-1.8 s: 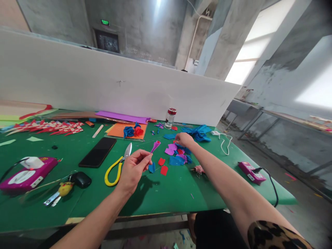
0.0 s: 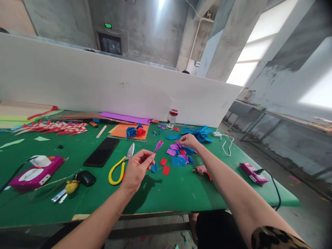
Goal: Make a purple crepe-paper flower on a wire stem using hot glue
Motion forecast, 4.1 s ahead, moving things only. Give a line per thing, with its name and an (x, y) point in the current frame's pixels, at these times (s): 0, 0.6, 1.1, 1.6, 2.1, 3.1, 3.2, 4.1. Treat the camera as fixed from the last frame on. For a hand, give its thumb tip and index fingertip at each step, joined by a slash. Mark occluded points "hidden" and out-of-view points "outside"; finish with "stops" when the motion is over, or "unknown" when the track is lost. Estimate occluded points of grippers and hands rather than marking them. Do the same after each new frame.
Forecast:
purple paper flower bud on wire stem: (158, 146) (159, 147) (157, 146) (144, 144) (161, 155) (171, 163) stops
purple crepe-paper petal: (177, 142) (178, 141) (177, 142) (172, 148) (167, 172) (167, 179) stops
pink hot glue gun: (202, 170) (202, 170) (202, 170) (202, 170) (202, 170) (202, 170) (215, 171) (203, 173)
left hand: (156, 156)/(155, 157) (157, 156)/(156, 158) (156, 156)/(154, 156) (157, 157)/(155, 158) (168, 170)/(163, 175) (168, 173)/(167, 176) (167, 173)/(167, 177) (166, 174)/(164, 178)
right hand: (178, 144)/(178, 143) (178, 144)/(178, 142) (178, 142)/(178, 139) (175, 151)/(173, 152) (175, 175)/(170, 174) (209, 171)/(210, 174) (220, 173)/(223, 175) (207, 182)/(204, 180)

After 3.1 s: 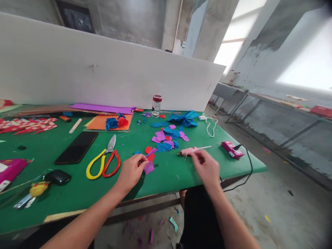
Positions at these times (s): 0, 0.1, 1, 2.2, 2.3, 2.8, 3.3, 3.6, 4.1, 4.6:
pink hot glue gun: (191, 151) (195, 154) (179, 157) (165, 164) (165, 164) (165, 164) (167, 163) (169, 162) (170, 162) (167, 164)
right hand: (189, 155)/(191, 157) (201, 154)/(204, 156) (185, 165)/(184, 164) (172, 174)/(173, 174) (172, 174)/(172, 174) (172, 174)/(171, 173) (173, 173)/(174, 173) (174, 172)/(174, 172) (175, 171)/(173, 169) (171, 174)/(173, 175)

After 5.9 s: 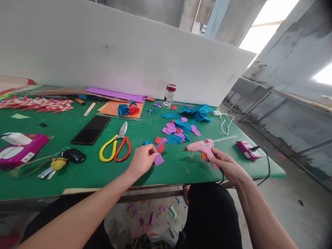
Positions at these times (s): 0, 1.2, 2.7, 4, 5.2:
purple paper flower bud on wire stem: (162, 142) (156, 132) (154, 125) (156, 129) (155, 130)
purple crepe-paper petal: (159, 160) (149, 153) (167, 129) (166, 131) (163, 131)
left hand: (158, 154)/(157, 157) (152, 145)/(149, 149) (160, 142)/(156, 144) (161, 144)/(157, 147) (162, 146)/(158, 147)
right hand: (207, 155)/(203, 155) (154, 151)/(157, 159) (172, 130)/(170, 144) (169, 132)/(169, 145) (154, 142)/(153, 140)

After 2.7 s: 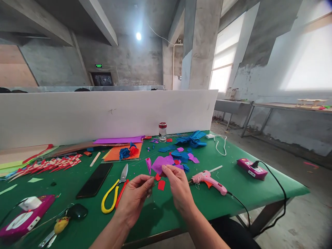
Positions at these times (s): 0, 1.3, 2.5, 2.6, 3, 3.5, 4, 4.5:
purple crepe-paper petal: (159, 165) (158, 168) (156, 168) (155, 168) (151, 167) stops
left hand: (155, 179)/(153, 181) (156, 181)/(154, 184) (156, 182)/(155, 184) (156, 182)/(154, 184) (157, 183)/(155, 183) (146, 173)/(148, 171) (147, 174)/(148, 171) (149, 175)/(149, 173)
right hand: (163, 165)/(164, 178) (161, 168)/(163, 180) (150, 180)/(149, 178) (149, 180)/(149, 177) (150, 179)/(151, 180) (146, 182)/(148, 183) stops

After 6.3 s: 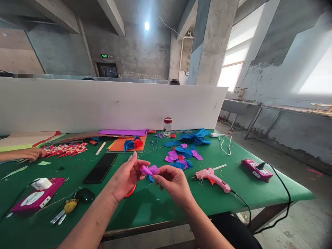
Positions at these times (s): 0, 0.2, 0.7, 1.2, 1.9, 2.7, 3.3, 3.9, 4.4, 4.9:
purple paper flower bud on wire stem: (147, 171) (144, 175) (147, 169) (155, 162) (150, 164) (151, 162) stops
purple crepe-paper petal: (154, 170) (151, 173) (150, 168) (157, 162) (154, 166) (155, 164) (153, 164) stops
left hand: (142, 156)/(148, 165) (146, 163)/(148, 162) (146, 163)/(143, 153) (157, 168)/(158, 167) (157, 165)/(157, 166) (156, 167)/(157, 168) (157, 167)/(157, 166) (149, 167)/(149, 164) (148, 165)/(151, 163) (146, 163)/(146, 153)
right hand: (153, 176)/(154, 176) (150, 180)/(152, 180) (152, 177)/(154, 179) (157, 168)/(159, 172) (152, 173)/(154, 174) (154, 171)/(155, 174) (155, 172)/(155, 174) (159, 171)/(159, 170) (157, 172)/(157, 171) (159, 170)/(159, 169)

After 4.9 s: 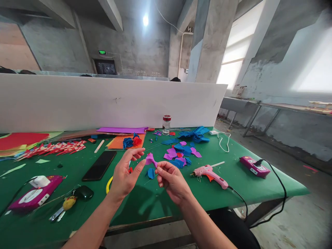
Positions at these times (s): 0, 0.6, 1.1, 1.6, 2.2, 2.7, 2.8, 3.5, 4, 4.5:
purple paper flower bud on wire stem: (151, 159) (153, 158) (150, 159) (158, 152) (159, 152) (163, 154) (163, 155) (153, 161) (159, 157) (164, 157)
purple crepe-paper petal: (149, 160) (151, 157) (148, 159) (155, 151) (160, 152) (164, 154) (164, 154) (154, 161) (158, 156) (165, 156)
left hand: (144, 160)/(144, 150) (155, 164)/(156, 165) (155, 164)/(156, 165) (153, 162)/(154, 158) (165, 173)/(164, 174) (164, 172)/(163, 174) (155, 166)/(153, 165) (150, 168)/(152, 169) (148, 163)/(148, 164) (164, 173)/(163, 175)
right hand: (157, 167)/(157, 166) (157, 167)/(157, 167) (155, 169)/(155, 170) (162, 162)/(162, 161) (160, 165)/(162, 162) (161, 163)/(159, 166) (161, 163)/(159, 165) (155, 170)/(154, 174) (157, 167)/(156, 170) (161, 168)/(159, 170)

